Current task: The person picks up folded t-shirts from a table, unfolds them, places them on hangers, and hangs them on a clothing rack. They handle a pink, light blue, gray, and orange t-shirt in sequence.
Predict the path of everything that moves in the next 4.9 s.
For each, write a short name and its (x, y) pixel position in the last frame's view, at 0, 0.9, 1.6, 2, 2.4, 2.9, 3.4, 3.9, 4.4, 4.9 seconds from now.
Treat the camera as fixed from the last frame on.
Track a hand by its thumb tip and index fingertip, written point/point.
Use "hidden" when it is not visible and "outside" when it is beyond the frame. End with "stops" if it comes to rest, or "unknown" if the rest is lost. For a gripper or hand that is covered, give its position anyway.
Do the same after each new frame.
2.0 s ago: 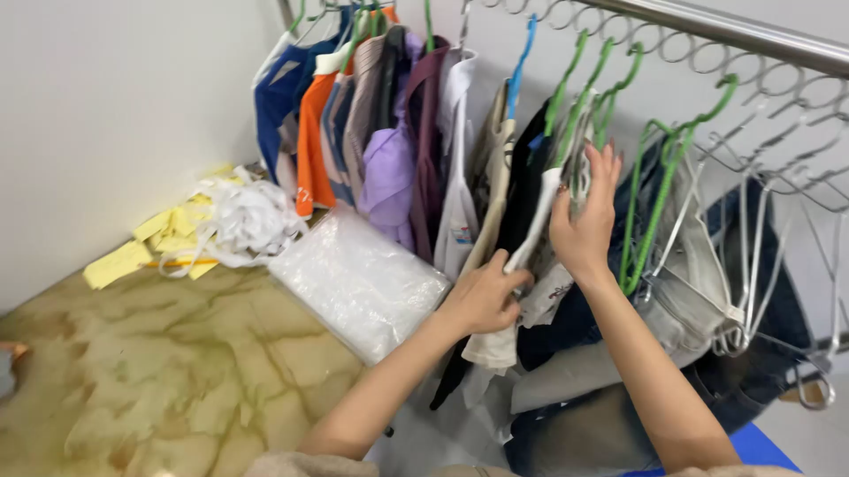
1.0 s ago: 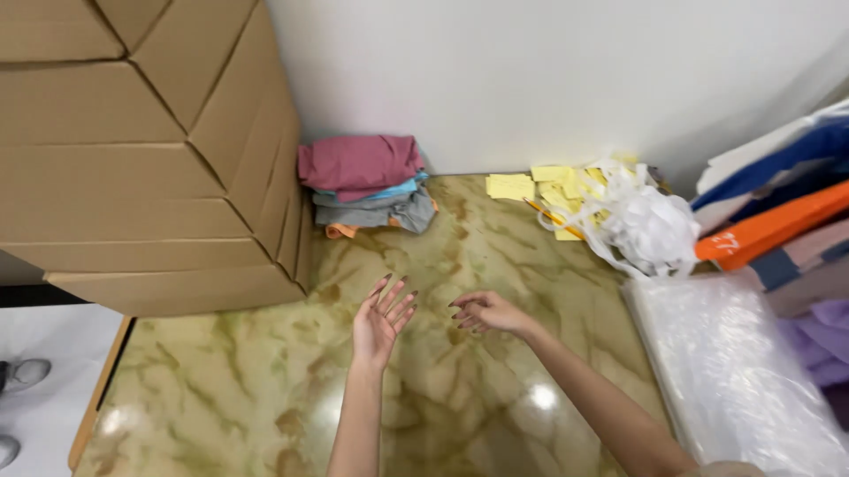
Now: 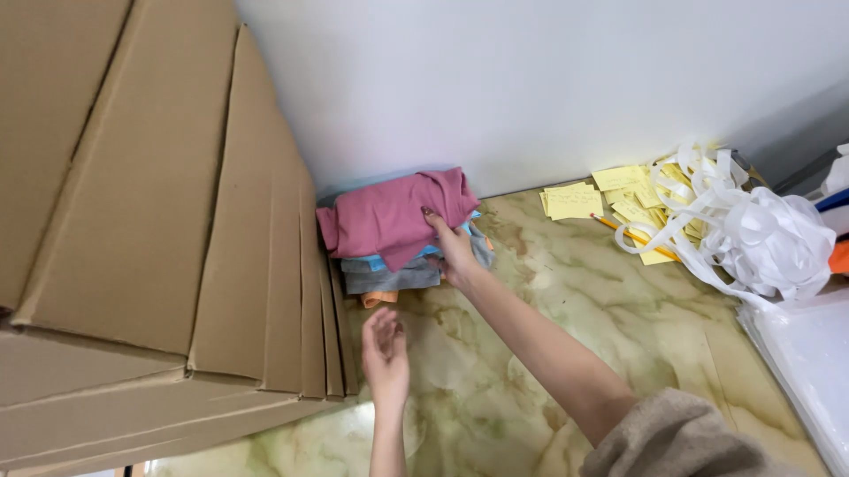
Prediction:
pink t-shirt: (395, 216) (768, 360) outside outside outside outside outside outside outside hidden
left hand: (399, 329)/(387, 310) (719, 305)/(666, 296) outside outside outside outside outside outside outside outside
right hand: (426, 213)/(430, 218) outside outside outside outside outside unknown

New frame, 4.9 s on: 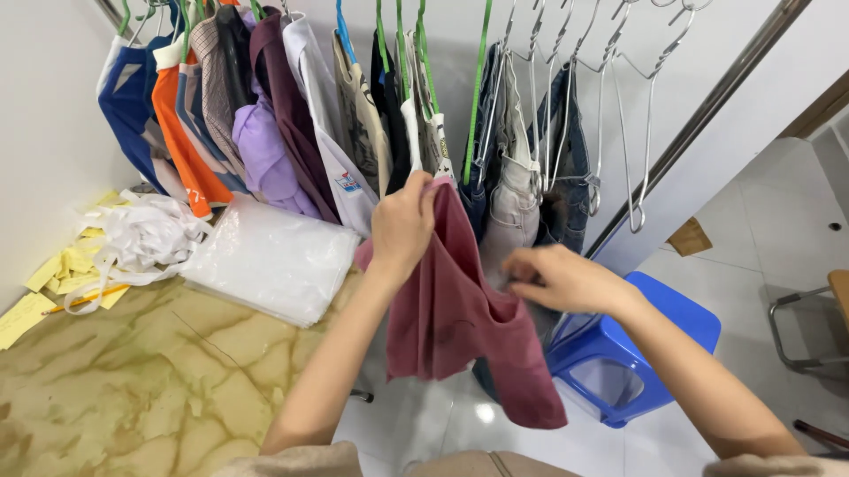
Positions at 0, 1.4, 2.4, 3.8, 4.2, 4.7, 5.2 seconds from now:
pink t-shirt: (458, 305) (408, 263) (459, 257) (459, 269) (459, 286) (520, 325) (569, 389)
green plastic hanger: (478, 86) (545, 154) (579, 199) (480, 153) (493, 173) (569, 212) (530, 266)
left hand: (433, 190)/(431, 185) (399, 140)/(403, 140) (438, 156)/(424, 156) (340, 171)/(337, 183) (361, 176)/(368, 183) (423, 187)/(431, 167) (540, 160)/(545, 167)
right hand: (513, 290)/(509, 275) (611, 211)/(585, 203) (636, 249)/(616, 229) (601, 232)/(587, 200) (595, 253)/(592, 271) (652, 307)/(614, 302) (597, 371)/(573, 354)

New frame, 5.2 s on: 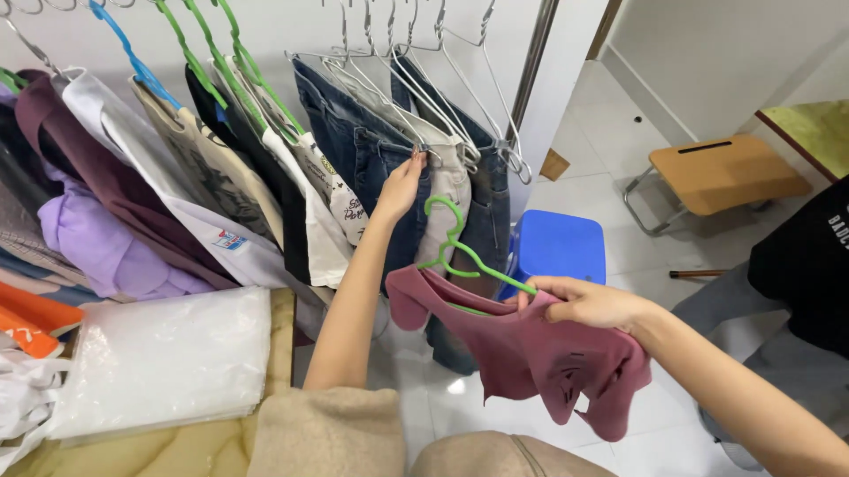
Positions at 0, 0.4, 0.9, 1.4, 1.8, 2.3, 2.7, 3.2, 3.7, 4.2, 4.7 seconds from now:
pink t-shirt: (531, 347) (458, 303) (352, 205) (345, 201) (351, 235) (362, 164) stops
green plastic hanger: (458, 258) (402, 182) (305, 50) (290, 68) (303, 66) stops
left hand: (420, 153)/(425, 157) (357, 168)/(360, 174) (297, 215)/(285, 199) (304, 230)/(291, 208) (346, 247)/(352, 238) (279, 375)/(276, 360) outside outside outside outside outside
right hand: (546, 322)/(522, 317) (450, 255)/(430, 235) (349, 134)/(332, 121) (329, 137)/(317, 131) (324, 203)/(315, 141) (292, 307)/(264, 302) outside outside outside outside outside

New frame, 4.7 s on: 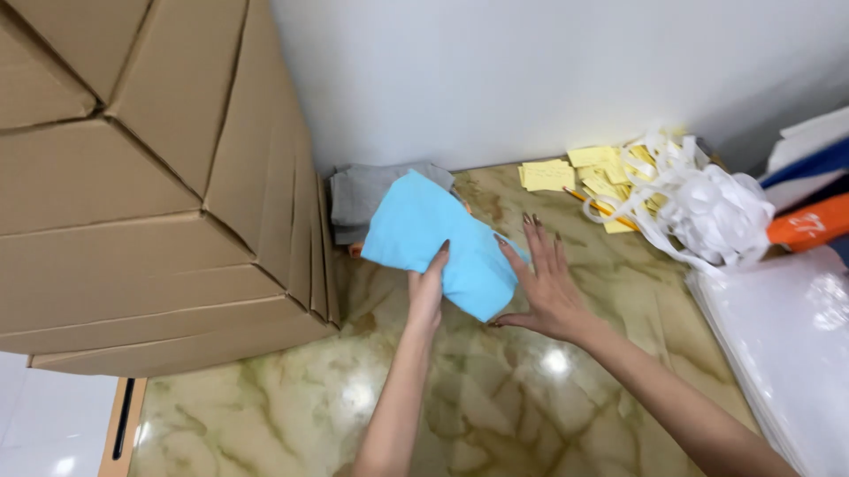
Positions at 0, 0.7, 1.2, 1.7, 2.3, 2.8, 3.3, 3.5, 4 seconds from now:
light blue polo shirt: (435, 242) outside outside outside outside outside outside outside outside
left hand: (440, 249)/(434, 237) outside outside outside outside outside outside outside unknown
right hand: (500, 320)/(501, 241) outside outside outside outside outside outside outside outside

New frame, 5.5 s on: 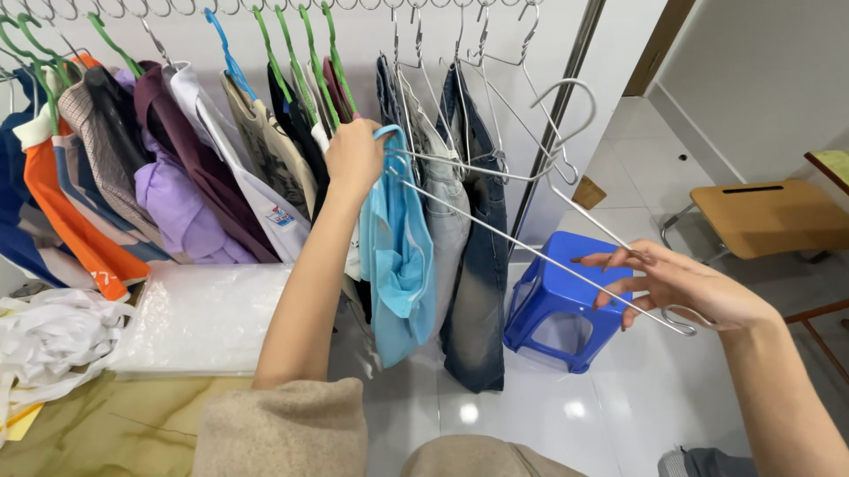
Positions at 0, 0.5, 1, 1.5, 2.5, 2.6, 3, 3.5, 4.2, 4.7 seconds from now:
light blue polo shirt: (398, 258) (410, 250) (382, 243) (341, 291) (396, 300) (416, 302) (506, 340) (510, 328) (392, 197) (392, 186)
silver wire hanger: (544, 199) (513, 181) (517, 141) (404, 148) (406, 194) (430, 213) (490, 250) (473, 224) (393, 67) (361, 66)
left hand: (386, 132)/(386, 133) (454, 156)/(457, 124) (367, 119)/(351, 128) (237, 173)/(229, 182) (288, 234)/(281, 232) (316, 237)/(306, 238) (365, 200)/(371, 190) (425, 148)/(440, 149) (346, 209)/(314, 186) (362, 211)/(339, 205)
right hand: (640, 263)/(606, 269) (573, 260)/(551, 254) (567, 225)/(531, 244) (506, 255)/(507, 249) (507, 241)/(494, 249) (508, 256)/(493, 270) (559, 298)/(568, 314) (511, 271)/(497, 271) (398, 135)/(391, 138) (384, 120)/(385, 117)

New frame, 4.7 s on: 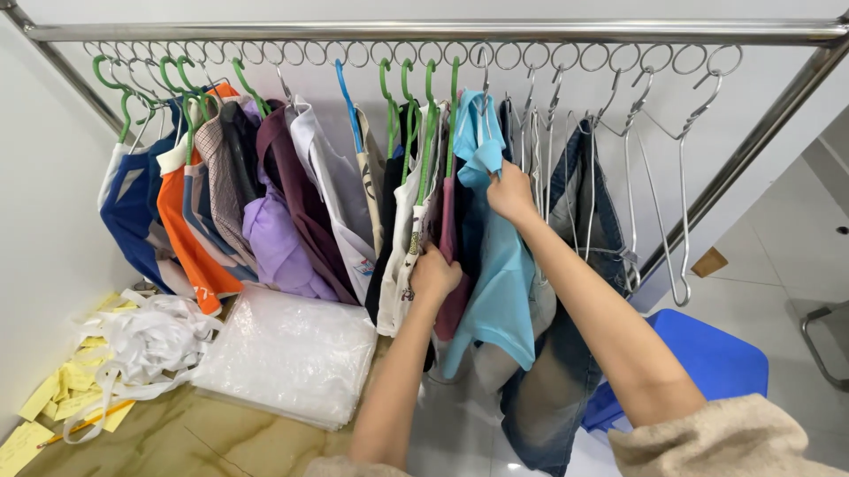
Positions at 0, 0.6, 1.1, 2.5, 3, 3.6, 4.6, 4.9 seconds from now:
light blue polo shirt: (494, 245) (496, 296) stops
left hand: (453, 262)/(430, 250) (447, 307)/(439, 308) (430, 423)/(440, 417) outside outside outside outside/(346, 402) (455, 358)/(443, 338)
right hand: (496, 172)/(496, 167) (508, 247)/(514, 192) (475, 375)/(487, 380) outside outside outside (455, 377)/(439, 355) (594, 366)/(550, 318)

